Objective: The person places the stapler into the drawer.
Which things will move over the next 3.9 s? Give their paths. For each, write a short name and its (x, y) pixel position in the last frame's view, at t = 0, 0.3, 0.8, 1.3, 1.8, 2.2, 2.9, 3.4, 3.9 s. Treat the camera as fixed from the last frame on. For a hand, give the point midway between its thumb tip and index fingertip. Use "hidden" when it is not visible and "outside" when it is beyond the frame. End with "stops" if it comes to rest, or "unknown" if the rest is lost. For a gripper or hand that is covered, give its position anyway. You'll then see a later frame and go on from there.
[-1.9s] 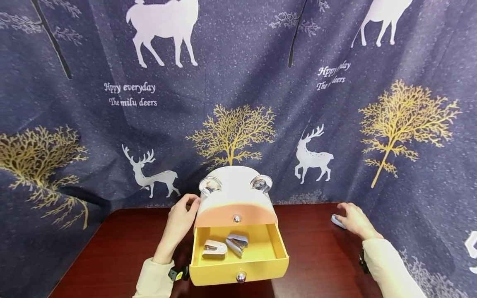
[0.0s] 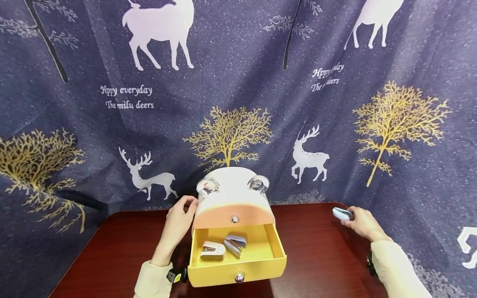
light blue mini stapler: (343, 214) (339, 209) (327, 204) (313, 209) (292, 214) (273, 221) (256, 244) (254, 252) (252, 252)
right hand: (345, 219) (341, 213) (331, 207) (317, 208) (296, 214) (274, 222) (258, 245) (256, 251) (258, 253)

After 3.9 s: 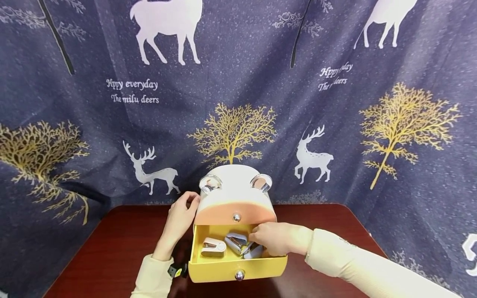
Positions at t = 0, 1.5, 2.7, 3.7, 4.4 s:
right hand: (259, 251) (252, 248) (243, 264) (237, 281) (231, 270)

